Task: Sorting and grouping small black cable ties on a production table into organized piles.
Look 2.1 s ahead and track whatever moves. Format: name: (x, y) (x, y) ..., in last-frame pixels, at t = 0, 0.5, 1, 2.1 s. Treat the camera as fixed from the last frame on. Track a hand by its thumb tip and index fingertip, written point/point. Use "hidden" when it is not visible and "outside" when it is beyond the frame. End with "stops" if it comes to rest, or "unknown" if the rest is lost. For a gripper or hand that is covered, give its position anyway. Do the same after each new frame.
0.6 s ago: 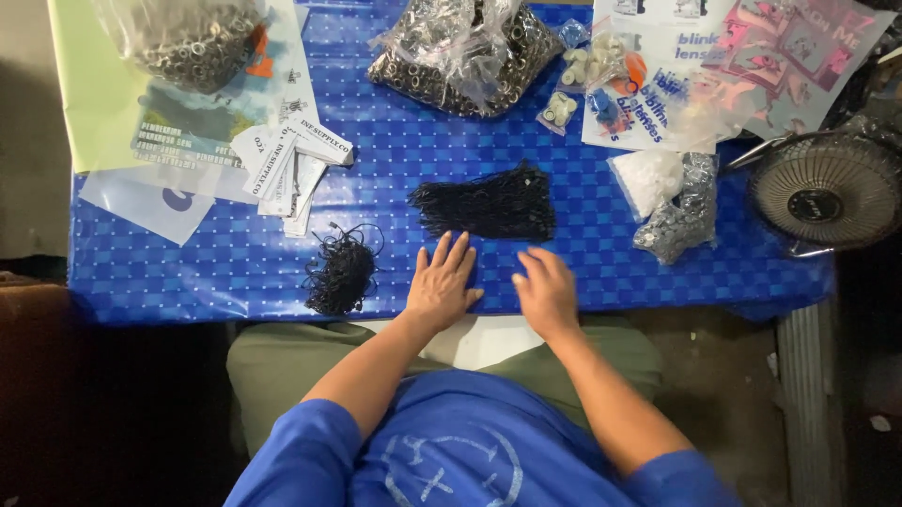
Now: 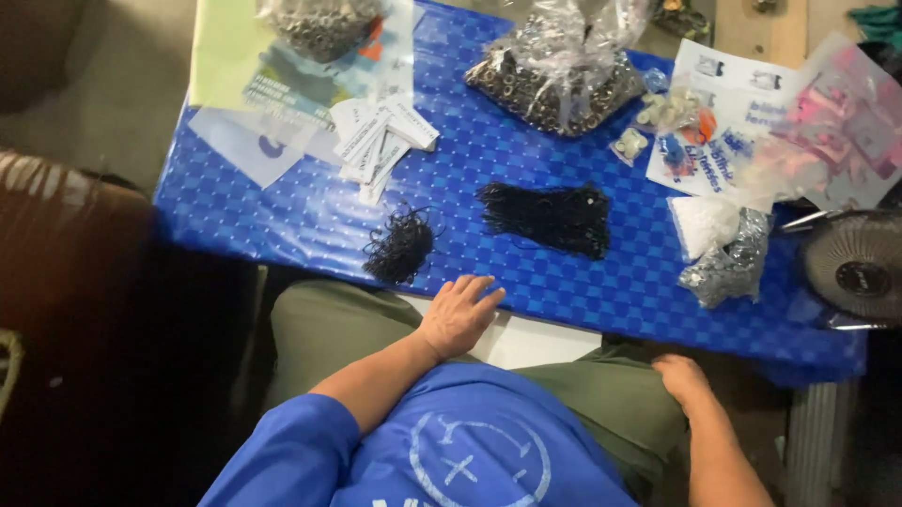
left hand: (490, 311)/(504, 293) (476, 304)/(486, 283) (470, 305)/(479, 283) (400, 251)/(408, 216)
right hand: (653, 361)/(651, 358) (645, 360)/(637, 347) (645, 383)/(638, 351) (640, 378)/(633, 374)

